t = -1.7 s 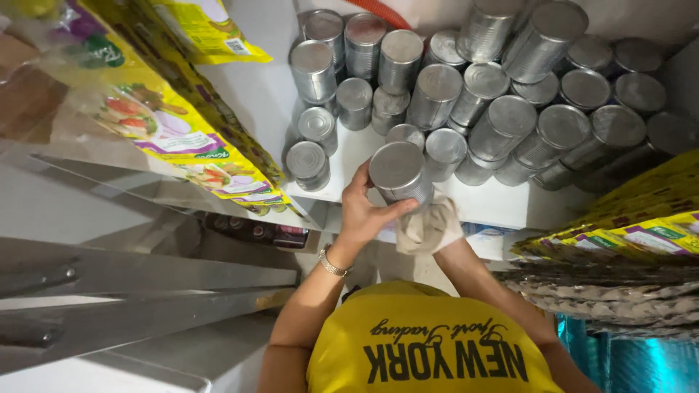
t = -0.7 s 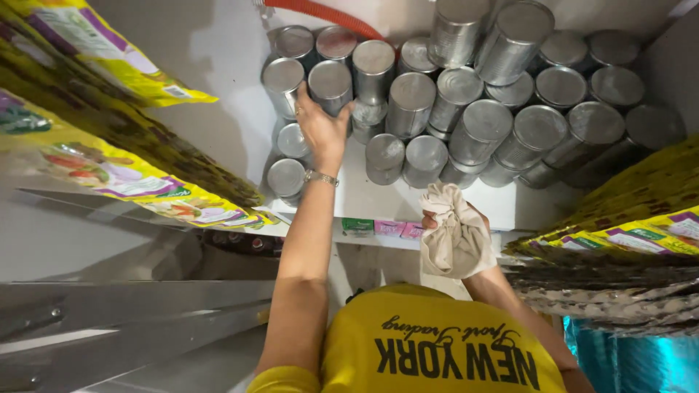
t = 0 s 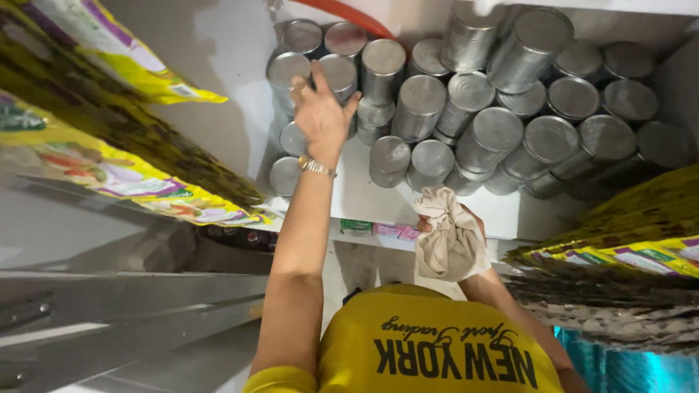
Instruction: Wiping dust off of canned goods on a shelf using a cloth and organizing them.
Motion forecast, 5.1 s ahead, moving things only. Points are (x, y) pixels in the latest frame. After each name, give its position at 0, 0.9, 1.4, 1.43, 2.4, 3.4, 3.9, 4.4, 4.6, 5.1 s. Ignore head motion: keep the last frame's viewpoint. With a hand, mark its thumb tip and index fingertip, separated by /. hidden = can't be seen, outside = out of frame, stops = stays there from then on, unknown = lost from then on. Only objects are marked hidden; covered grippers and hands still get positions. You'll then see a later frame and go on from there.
beige cloth: (449, 237) (455, 233) (436, 236) (437, 237) (405, 238) (400, 216) (410, 230) (406, 241) (403, 230) (412, 230)
silver tin can: (336, 77) (326, 93) stops
silver tin can: (285, 177) (285, 177) (300, 177) (300, 177) (372, 229) (371, 226) (378, 231) (366, 209) (354, 212) (338, 179)
left hand: (357, 97)/(312, 62) (368, 139)/(316, 101) (329, 179)/(285, 174) (329, 180)/(286, 173) (394, 234)/(365, 196) (393, 232)/(367, 186) (393, 231)/(380, 209) (383, 213)/(368, 193) (383, 220)/(348, 189) (371, 188)/(326, 165)
right hand: (458, 197)/(434, 195) (461, 194)/(438, 192) (447, 193)/(418, 193) (445, 194)/(419, 193) (379, 213)/(373, 203) (405, 205)/(394, 185) (412, 208)/(404, 187) (422, 196)/(395, 192) (413, 196)/(396, 188) (404, 209)/(388, 210)

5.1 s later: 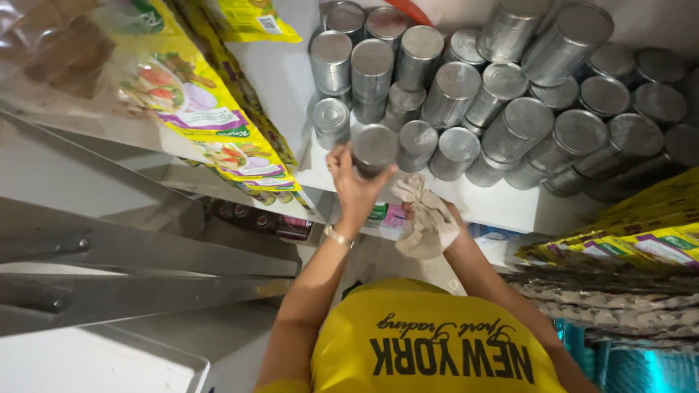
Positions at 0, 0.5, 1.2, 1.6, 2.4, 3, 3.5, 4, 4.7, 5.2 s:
beige cloth: (425, 219) (441, 223) (438, 220) (416, 195) (439, 219) (411, 196) (435, 210) (410, 224) (455, 239) (453, 239)
silver tin can: (374, 151) (372, 125) stops
silver tin can: (331, 121) (331, 121) (331, 127) (390, 193) (395, 194) (394, 188) (410, 203) (387, 173) (330, 124) (324, 120)
left hand: (396, 170)/(355, 144) (389, 145)/(348, 123) (352, 141)/(312, 123) (405, 213)/(376, 174) (408, 217)/(388, 170) (413, 209)/(384, 168) (418, 212)/(396, 172) (400, 196)/(365, 159) (349, 137)/(308, 124) (341, 135)/(303, 120)
right hand: (420, 199)/(403, 199) (451, 196)/(435, 193) (452, 193)/(438, 187) (413, 180)/(412, 170) (416, 194)/(412, 187) (415, 201)/(419, 174) (446, 189)/(438, 162) (426, 190)/(398, 191) (449, 203)/(427, 209) (480, 209)/(458, 211)

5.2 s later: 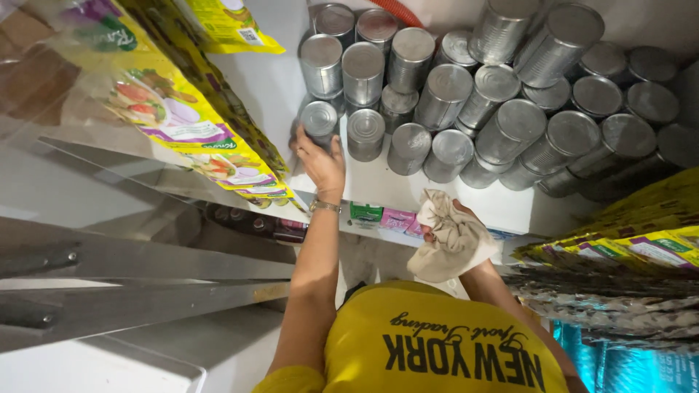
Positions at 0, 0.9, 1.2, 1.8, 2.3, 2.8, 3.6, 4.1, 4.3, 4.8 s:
beige cloth: (451, 239) (451, 247) (449, 242) (452, 245) (480, 244) (479, 240) (490, 210) (429, 263) (417, 266) (434, 281)
silver tin can: (365, 133) (368, 120) (363, 117) stops
silver tin can: (501, 29) (501, 29) (501, 29) (501, 29) (497, 40) (481, 43) (497, 157) (436, 206) (441, 215) (459, 230)
left hand: (337, 138)/(298, 124) (375, 138)/(351, 100) (369, 136)/(349, 106) (463, 119)/(447, 72) (520, 40)/outside (500, 35)/(494, 14) (504, 180)/(498, 132) (442, 239)/(428, 174) (445, 253)/(428, 191) (460, 265)/(446, 195)
right hand: (477, 208)/(456, 211) (469, 233)/(448, 228) (448, 225)/(428, 220) (477, 218)/(453, 205) (513, 225)/(479, 213) (514, 213)/(492, 201) (533, 188)/(531, 172) (460, 228)/(447, 216) (440, 235)/(429, 225) (445, 246)/(434, 240)

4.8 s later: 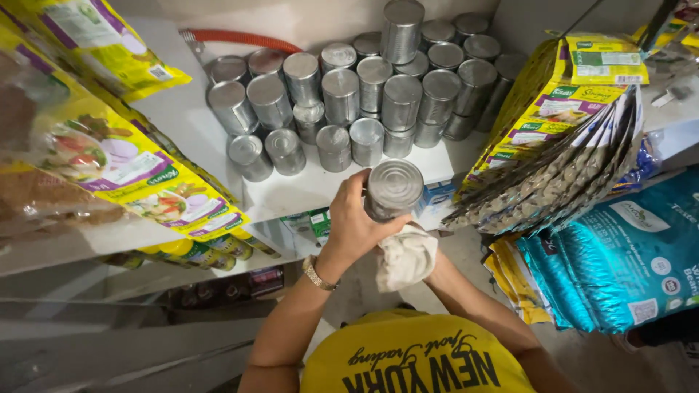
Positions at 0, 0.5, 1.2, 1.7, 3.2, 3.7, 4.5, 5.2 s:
beige cloth: (406, 257) (408, 206) (430, 189) (431, 201) (427, 234) (433, 232) (426, 221) (443, 187)
silver tin can: (393, 191) (394, 214) (386, 210) (409, 205) (260, 155) (228, 142) stops
silver tin can: (341, 96) (341, 96) (341, 96) (341, 96) (341, 96) (341, 96) (341, 96) (350, 131)
left hand: (408, 217)/(372, 170) (412, 227)/(385, 184) (405, 226)/(370, 191) (411, 211)/(384, 187) (290, 159)/(237, 163) (253, 145)/(209, 146) (339, 124)/(297, 104) (367, 150)/(324, 124)
right hand: (401, 224)/(390, 224) (413, 202)/(407, 193) (427, 196)/(418, 189) (442, 182)/(421, 163) (428, 215)/(413, 207) (433, 206)/(420, 204) (429, 198)/(416, 197) (439, 171)/(436, 160)

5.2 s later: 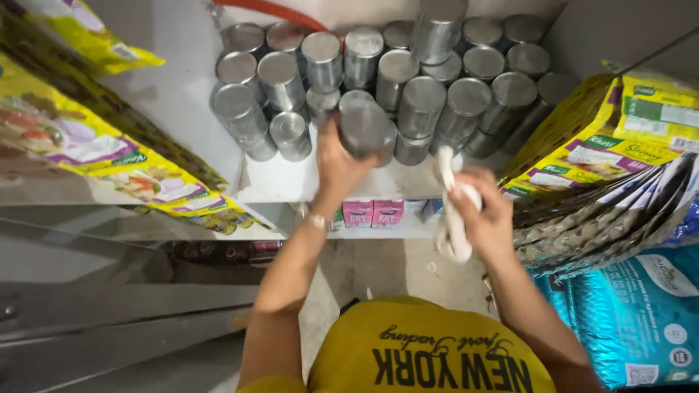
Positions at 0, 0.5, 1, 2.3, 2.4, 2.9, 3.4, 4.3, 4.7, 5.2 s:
beige cloth: (453, 213) (421, 227) (421, 226) (414, 222) (406, 229) (414, 253) (394, 253) (416, 255) (420, 251) (431, 243)
silver tin can: (364, 129) (373, 206) (384, 214) (393, 217) (384, 219) (392, 214) (364, 195) (280, 112) (281, 113) (284, 116)
left hand: (381, 150)/(338, 115) (389, 225)/(357, 185) (390, 233)/(367, 192) (394, 232)/(385, 197) (402, 232)/(372, 187) (402, 229)/(375, 187) (383, 210)/(343, 171) (303, 120)/(253, 102) (300, 128)/(255, 97) (361, 165)/(320, 133)
right hand: (453, 193)/(453, 180) (399, 211)/(399, 207) (403, 205)/(400, 201) (420, 212)/(414, 182) (417, 219)/(416, 191) (411, 207)/(390, 201) (389, 235)/(383, 228) (413, 232)/(405, 230) (417, 225)/(408, 223) (446, 209)/(419, 203)

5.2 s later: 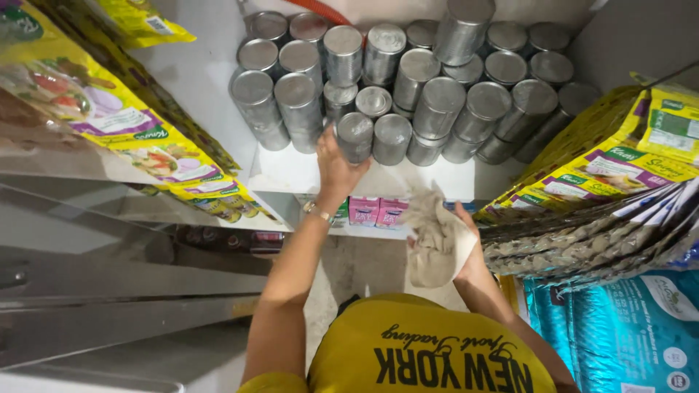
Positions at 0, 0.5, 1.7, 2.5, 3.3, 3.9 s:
beige cloth: (437, 239) (438, 232) (390, 207) (412, 195) (414, 243) (394, 251)
silver tin can: (354, 138) (358, 146) (383, 218) (386, 197) (387, 216) (341, 214)
left hand: (370, 159)/(332, 123) (372, 164)/(343, 135) (399, 233)/(376, 186) (404, 215)/(380, 177) (402, 225)/(364, 184) (362, 224)/(321, 180)
right hand: (454, 206)/(427, 199) (446, 212)/(444, 199) (397, 219)/(388, 210) (421, 206)/(423, 183) (420, 203)/(394, 199) (390, 230)/(375, 227)

